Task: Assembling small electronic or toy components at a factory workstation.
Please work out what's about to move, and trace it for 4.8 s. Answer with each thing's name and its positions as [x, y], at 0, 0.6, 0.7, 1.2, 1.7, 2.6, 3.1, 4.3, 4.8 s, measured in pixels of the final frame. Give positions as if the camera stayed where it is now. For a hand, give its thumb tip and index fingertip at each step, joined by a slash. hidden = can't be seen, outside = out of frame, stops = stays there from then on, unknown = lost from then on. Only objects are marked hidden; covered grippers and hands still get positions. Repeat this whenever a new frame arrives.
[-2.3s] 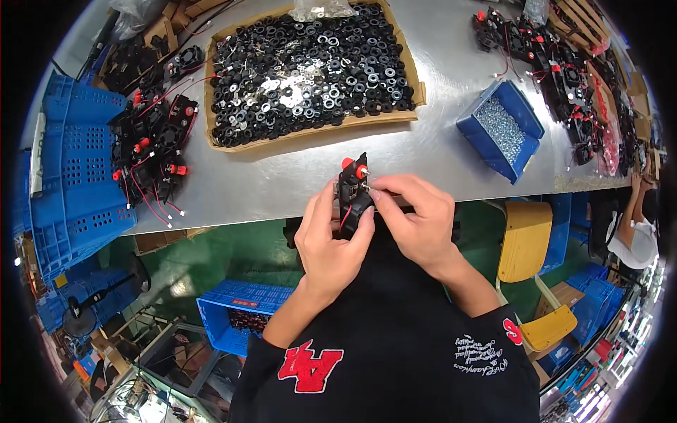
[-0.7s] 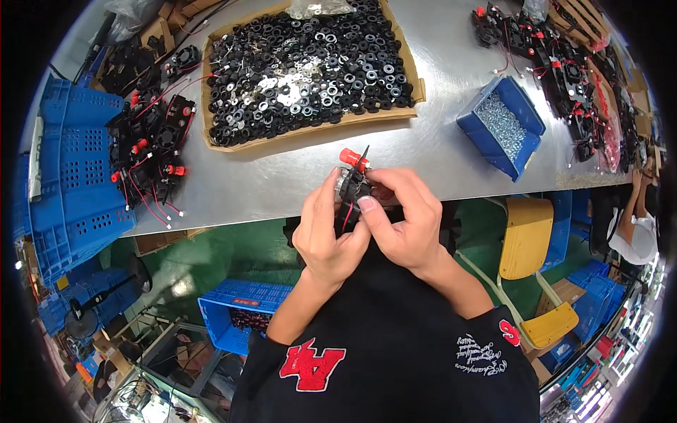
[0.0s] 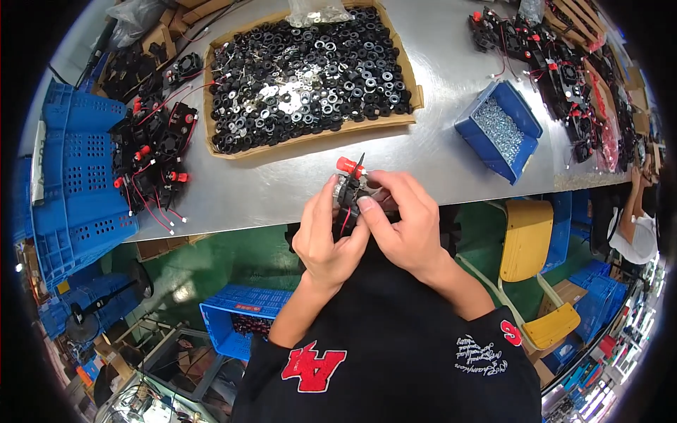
black fan panel assembly with red terminal: [349, 197] [343, 198] [338, 188] [329, 216] [332, 240] [331, 203] [116, 134] hidden hidden
black fan panel assembly with red terminal: hidden hidden hidden hidden hidden hidden hidden [470, 134] [274, 211]
left hand: [360, 208]/[335, 177] [357, 210]/[329, 179] [355, 211]/[334, 181] [304, 224]/[347, 196] [310, 245]/[354, 220] [305, 209]/[329, 183] [113, 144]/[103, 145] [389, 191]/[355, 145] [298, 213]/[270, 182]
right hand: [369, 202]/[373, 181] [368, 202]/[369, 184] [375, 201]/[374, 185] [380, 202]/[383, 188] [377, 193]/[378, 185] [382, 205]/[380, 198] [390, 222]/[387, 217] [480, 172]/[482, 143] [334, 158]/[337, 141]

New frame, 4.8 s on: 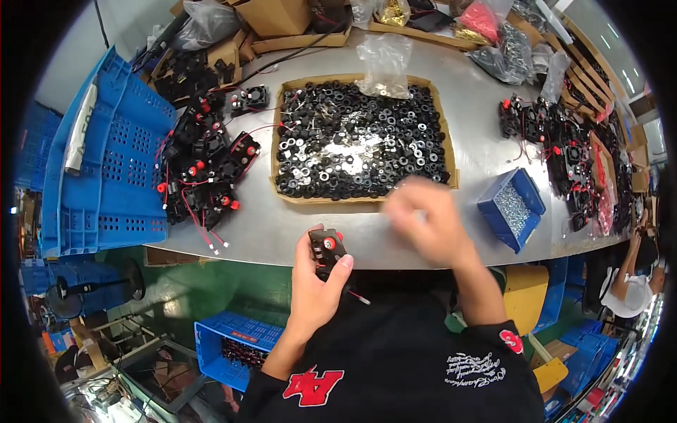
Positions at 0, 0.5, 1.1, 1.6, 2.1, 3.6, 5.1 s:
black fan panel assembly with red terminal: [327, 253] [354, 267] [376, 281] [356, 268] [348, 277] [358, 271] [399, 273]
small metal terminal screw: hidden [417, 138] [423, 149] [357, 235] [353, 251] [360, 237] [451, 215]
left hand: [350, 258]/[325, 227] [340, 234]/[368, 245] [376, 253]/[386, 254] [350, 239]/[365, 243] [348, 254]/[364, 259] [356, 243]/[362, 250] [404, 238]/[417, 250]
right hand: [391, 220]/[393, 205] [419, 143]/[424, 134] [432, 162]/[428, 148] [366, 199]/[362, 190] [327, 118]/[330, 112] [418, 118]/[423, 111] [460, 216]/[444, 205]

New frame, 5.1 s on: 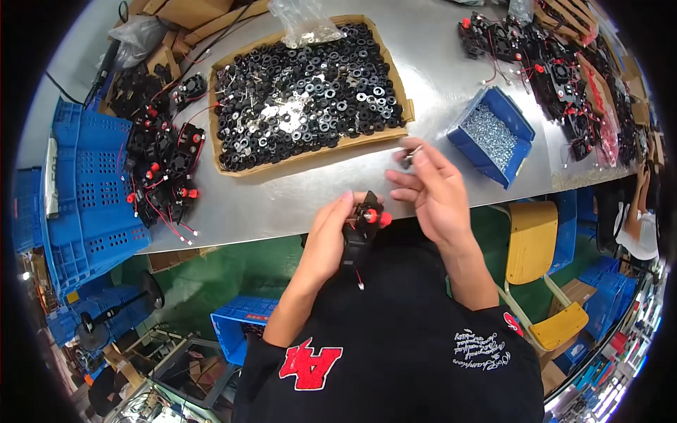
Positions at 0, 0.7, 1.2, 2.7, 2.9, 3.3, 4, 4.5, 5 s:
black fan panel assembly with red terminal: [362, 231] [370, 218] [375, 214] [324, 210] [327, 210] [331, 208] [345, 202] [338, 208] [311, 214]
small metal terminal screw: [411, 154] [373, 218] [379, 213] hidden hidden hidden hidden hidden hidden
left hand: [357, 191]/[382, 201] [370, 219]/[372, 182] [383, 224]/[383, 199] [328, 214]/[330, 190] [329, 212]/[332, 189] [337, 222]/[335, 190] [362, 219]/[341, 184] [352, 220]/[336, 194] [322, 223]/[311, 201]
right hand: [422, 153]/[402, 144] [386, 223]/[389, 205] [400, 209]/[392, 198] [359, 109]/[366, 103] [364, 103]/[366, 100] [363, 121]/[357, 112] [366, 205]/[360, 199] [358, 168]/[361, 167] [304, 114]/[313, 108]

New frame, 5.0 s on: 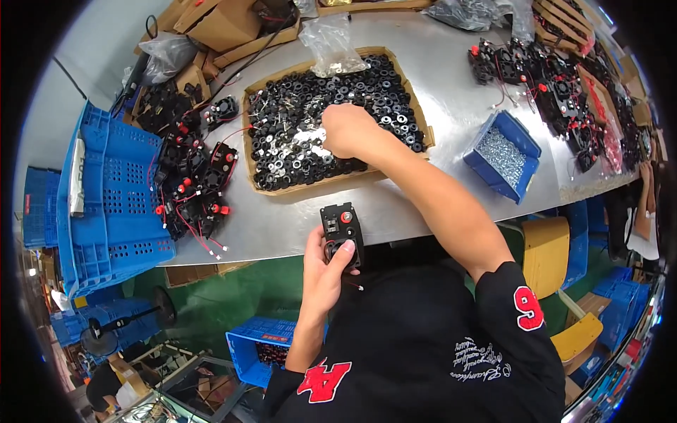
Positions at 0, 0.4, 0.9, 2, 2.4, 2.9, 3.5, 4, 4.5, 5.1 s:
black fan panel assembly with red terminal: [342, 233] [350, 227] [348, 226] [373, 219] [377, 220] [382, 224] [390, 230] [388, 230] [394, 228] [398, 225]
left hand: [353, 241]/[341, 222] [361, 235]/[350, 217] [361, 232]/[349, 215] [388, 234]/[367, 204] [391, 231]/[373, 206] [395, 234]/[380, 212] [405, 245]/[383, 212] [400, 241]/[379, 209] [402, 238]/[386, 204] [408, 235]/[392, 204]
right hand: [333, 141]/[340, 135] [337, 125]/[335, 120] [332, 125]/[330, 122] [392, 221]/[388, 214] [478, 170]/[481, 165] [505, 148]/[505, 141] [415, 237]/[411, 228] [409, 230]/[408, 220] [415, 223]/[414, 214] [417, 224]/[415, 214]

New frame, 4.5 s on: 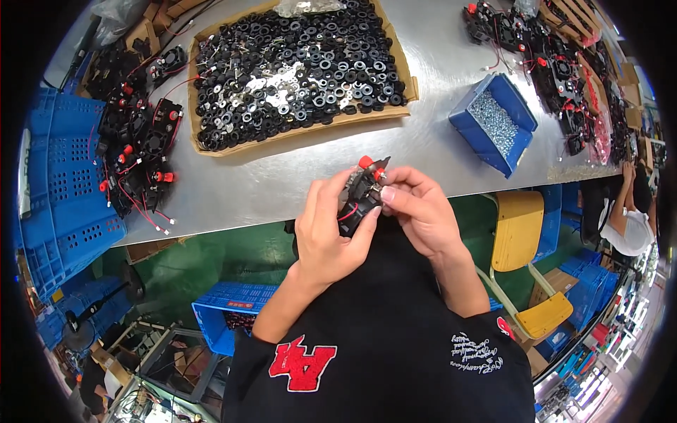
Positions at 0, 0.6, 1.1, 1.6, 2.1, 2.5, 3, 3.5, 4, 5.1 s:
black fan panel assembly with red terminal: [361, 196] [366, 192] [368, 194] [359, 191] [343, 189] [335, 195] [343, 199] [343, 199] [327, 194] [118, 133]
left hand: [370, 207]/[352, 167] [378, 204]/[359, 167] [373, 204]/[359, 169] [365, 202]/[349, 167] [357, 202]/[333, 169] [357, 209]/[328, 176] [358, 211]/[331, 180] [323, 201]/[360, 177] [300, 201]/[345, 167] [122, 134]/[106, 137]
right hand: [387, 190]/[385, 179] [389, 191]/[387, 178] [390, 193]/[387, 184] [384, 196]/[384, 177] [380, 199]/[378, 183] [375, 206]/[370, 192] [380, 206]/[376, 193] [396, 195]/[396, 176] [411, 167]/[410, 147] [515, 149]/[519, 137]

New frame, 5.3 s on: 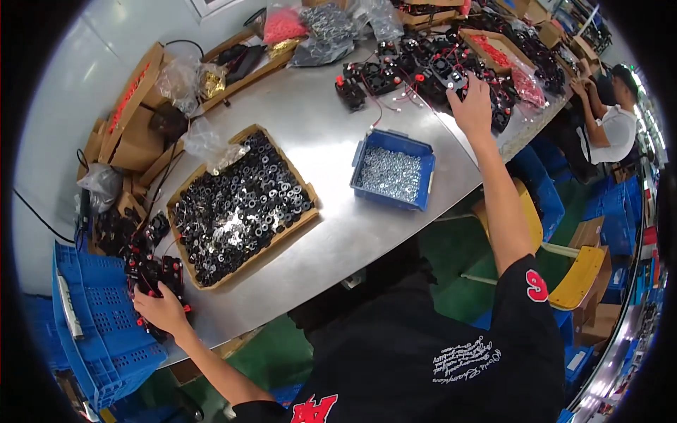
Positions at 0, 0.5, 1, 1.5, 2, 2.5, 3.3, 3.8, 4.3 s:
black fan panel assembly with red terminal: [459, 84] [466, 84] [314, 147] [209, 324] [225, 336] [266, 327] [257, 338] [269, 335] [285, 323]
small metal terminal screw: hidden hidden hidden hidden [225, 247] [275, 294] [273, 300] [288, 296] [298, 282]
left hand: [154, 283]/[137, 285] [296, 292]/[293, 289] [306, 285]/[266, 272] [242, 318]/[216, 298] [216, 320]/[239, 302] [273, 296]/[288, 282] [270, 307]/[275, 297] [278, 302]/[290, 294] [288, 287]/[303, 290]
right hand: [452, 92]/[467, 75] [471, 72]/[476, 64] [348, 118]/[339, 105] [220, 241]/[221, 233] [228, 244]/[228, 239] [285, 297]/[270, 285] [256, 242]/[250, 236] [294, 293]/[283, 286] [301, 286]/[292, 281]

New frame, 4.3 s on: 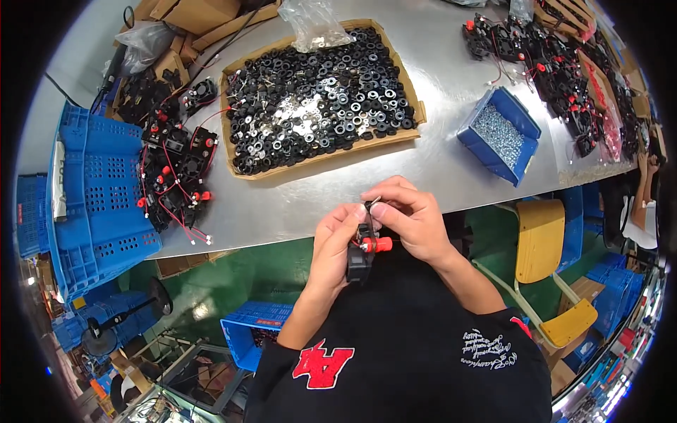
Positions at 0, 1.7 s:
black fan panel assembly with red terminal: [362, 250] [390, 220]
small metal terminal screw: [373, 202] [395, 219]
left hand: [358, 204]/[371, 213] [390, 232]/[388, 200]
right hand: [377, 208]/[367, 199] [413, 216]/[408, 204]

